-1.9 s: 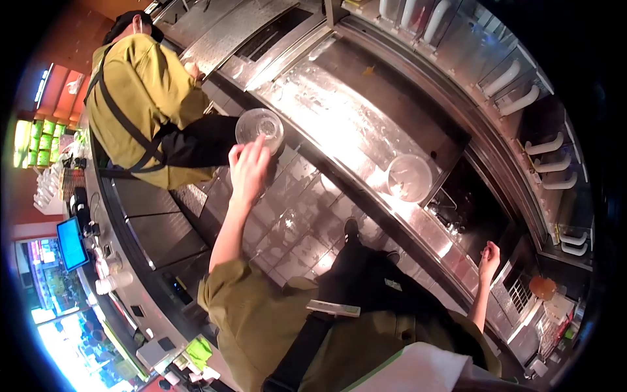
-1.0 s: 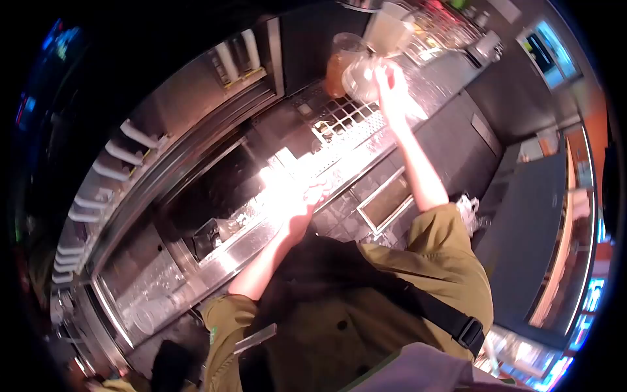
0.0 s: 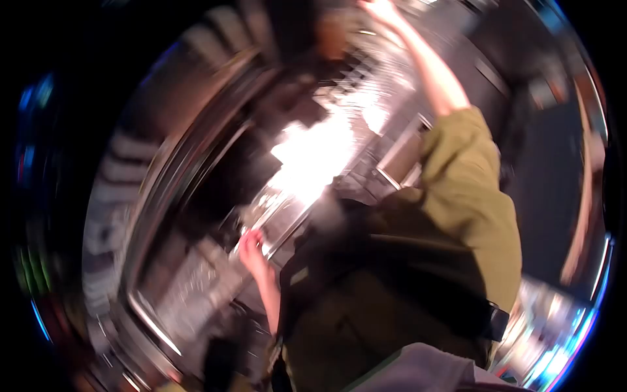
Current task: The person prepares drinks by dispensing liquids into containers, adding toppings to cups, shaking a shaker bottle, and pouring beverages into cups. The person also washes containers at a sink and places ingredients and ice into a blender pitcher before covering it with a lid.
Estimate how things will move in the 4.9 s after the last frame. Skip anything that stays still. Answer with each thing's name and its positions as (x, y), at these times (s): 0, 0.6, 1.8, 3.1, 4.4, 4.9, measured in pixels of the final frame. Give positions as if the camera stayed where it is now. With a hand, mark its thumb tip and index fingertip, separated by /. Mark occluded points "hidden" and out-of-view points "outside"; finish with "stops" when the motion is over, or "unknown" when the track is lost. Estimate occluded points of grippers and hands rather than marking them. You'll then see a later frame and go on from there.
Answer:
empty translucent shaker cup: outside outside outside (490, 31) (442, 314) (353, 389)
small clear shaker cap: hidden hidden hidden outside (383, 310) (302, 386)
left hand: (250, 237)/(250, 231) (318, 176)/(318, 174) outside (506, 21)/(508, 25) (455, 317)/(466, 321) outside
right hand: (355, 7)/outside (510, 204)/(508, 202) (492, 43)/(493, 45) outside (393, 308)/(376, 319) (309, 387)/(299, 387)

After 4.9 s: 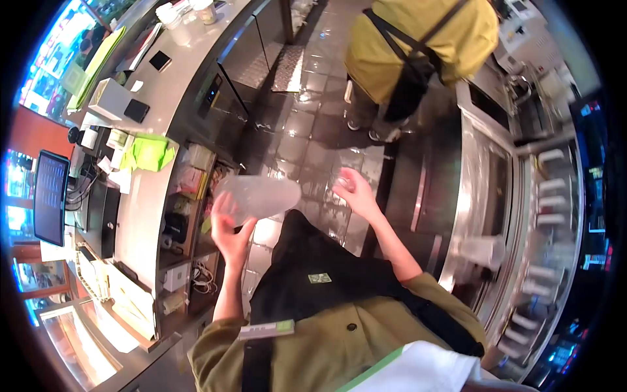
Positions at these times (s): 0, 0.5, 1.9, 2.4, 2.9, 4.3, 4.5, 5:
empty translucent shaker cup: (257, 197) (263, 1) outside outside outside outside (465, 2) (471, 6)
small clear shaker cap: (343, 182) outside outside (464, 9) (475, 9) hidden hidden (471, 9)
left hand: (255, 218)/(236, 219) (264, 22)/(249, 20) outside outside (466, 2)/(467, 1) (463, 6)/(463, 6) (464, 9)/(461, 12) (465, 12)/(464, 13)
right hand: (335, 189)/(343, 171) outside outside/(458, 1) (462, 7)/(467, 12) (474, 7)/(476, 11) (470, 17)/(468, 21) (471, 11)/(469, 13) (473, 8)/(468, 10)

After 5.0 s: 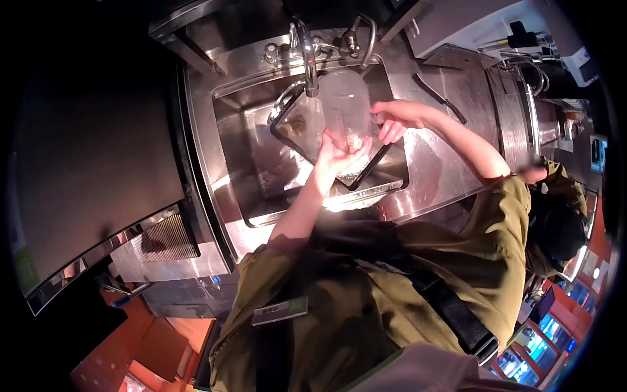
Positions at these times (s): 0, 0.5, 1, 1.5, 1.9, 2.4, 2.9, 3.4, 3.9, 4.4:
empty translucent shaker cup: (344, 113) (285, 149) (323, 147) (319, 134) (315, 145) (279, 159) (279, 164) (423, 282) (499, 298) (545, 267)
small clear shaker cap: (377, 118) (314, 132) (368, 137) (350, 92) hidden hidden hidden (410, 321) hidden hidden
left hand: (331, 124)/(358, 129) (307, 169)/(263, 144) (328, 142)/(317, 99) (323, 150)/(313, 100) (311, 139)/(305, 98) (291, 142)/(304, 144) (291, 156)/(311, 164) (461, 266)/(455, 248) (513, 293)/(515, 280) (548, 266)/(552, 253)
right hand: (372, 108)/(375, 125) (309, 140)/(307, 122) (364, 146)/(369, 127) (344, 103)/(349, 80) (323, 74)/(334, 57) (353, 80)/(348, 78) (417, 245)/(425, 233) (412, 320)/(411, 321) (477, 297)/(473, 294) (494, 293)/(492, 295)

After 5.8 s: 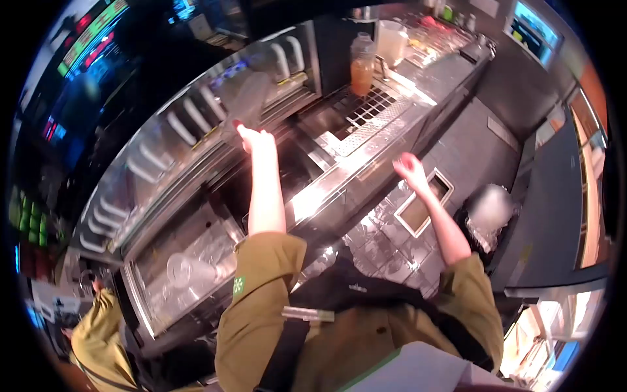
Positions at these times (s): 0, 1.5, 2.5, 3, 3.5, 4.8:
clear domed shaker lid: (363, 45) (416, 77) (473, 223) (443, 205) (371, 230) (400, 275)
clear shaker body with orange tea: (362, 75) (384, 73) (395, 138) (340, 147) (269, 245) (292, 313)
small clear shaker cap: hidden (431, 106) (477, 244) (470, 216) (400, 224) (423, 265)
left hand: (233, 121)/(243, 132) (362, 76)/(368, 80) (375, 112)/(370, 67) (271, 147)/(291, 116) (246, 292)/(205, 267) (241, 324)/(223, 303)
right hand: (396, 166)/(403, 157) (425, 100)/(414, 79) (445, 223)/(438, 187) (467, 236)/(461, 180) (417, 279)/(388, 263) (420, 277)/(384, 253)

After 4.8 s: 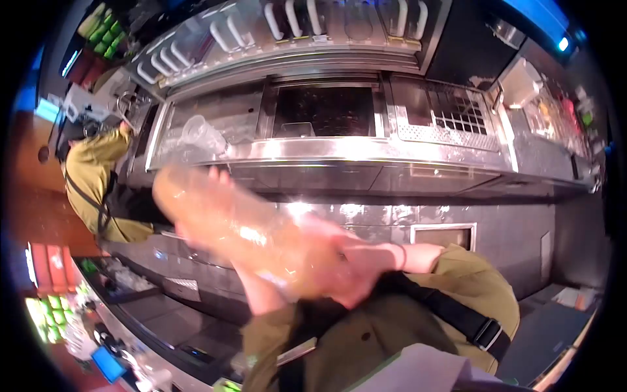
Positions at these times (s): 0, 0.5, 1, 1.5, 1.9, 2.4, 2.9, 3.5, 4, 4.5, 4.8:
clear domed shaker lid: (309, 265) (316, 265) (366, 297) (427, 257) (442, 273) (408, 258) (388, 293) (379, 291) (399, 232) (416, 308) (460, 175)
clear shaker body with orange tea: (218, 214) (209, 205) (307, 216) (405, 144) (452, 169) (394, 145) (366, 203) (367, 196) (370, 98) (394, 187) (391, 151)
small clear shaker cap: (343, 279) (352, 281) (380, 322) (427, 292) (434, 305) (405, 279) (387, 307) (380, 312) (398, 268) (413, 337) (486, 192)
left hand: (181, 193)/(186, 170) (171, 185)/(190, 157) (248, 191)/(279, 156) (356, 83)/(391, 84) (398, 69)/(444, 79) (351, 31)/(371, 45) (336, 63)/(357, 71) (338, 92)/(364, 100) (311, 44)/(351, 41) (328, 128)/(351, 112) (372, 160)/(359, 140)
right hand: (322, 284)/(302, 230) (302, 224)/(277, 162) (372, 295)/(371, 238) (421, 253)/(438, 207) (455, 261)/(474, 211) (410, 277)/(446, 277) (393, 317)/(426, 316) (410, 290)/(458, 251) (442, 209)/(447, 151) (395, 321)/(439, 291) (481, 198)/(469, 147)

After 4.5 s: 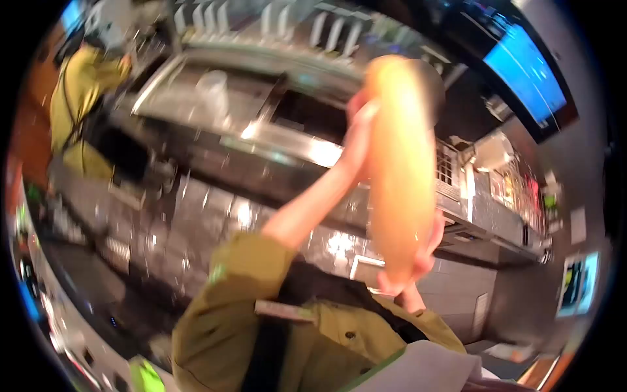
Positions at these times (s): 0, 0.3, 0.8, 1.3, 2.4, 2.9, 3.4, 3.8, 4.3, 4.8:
clear domed shaker lid: (402, 250) (430, 176) (392, 191) (311, 177) (206, 64) (211, 74) (210, 72) stops
clear shaker body with orange tea: (400, 142) (384, 145) (365, 225) (304, 212) (167, 99) (166, 91) (166, 87) stops
small clear shaker cap: (399, 280) (447, 194) (414, 166) (390, 171) (353, 143) stops
left hand: (361, 100)/(375, 99) (364, 153)/(356, 138) (376, 232)/(371, 175) (312, 218)/(284, 178) (174, 104)/(165, 78) (174, 97)/(178, 69) (171, 96)/(180, 66) stops
right hand: (379, 269)/(426, 223) (449, 183)/(441, 154) (405, 179)/(414, 166) (383, 177)/(391, 166) (215, 46)/(213, 53) (221, 58)/(217, 65) stops

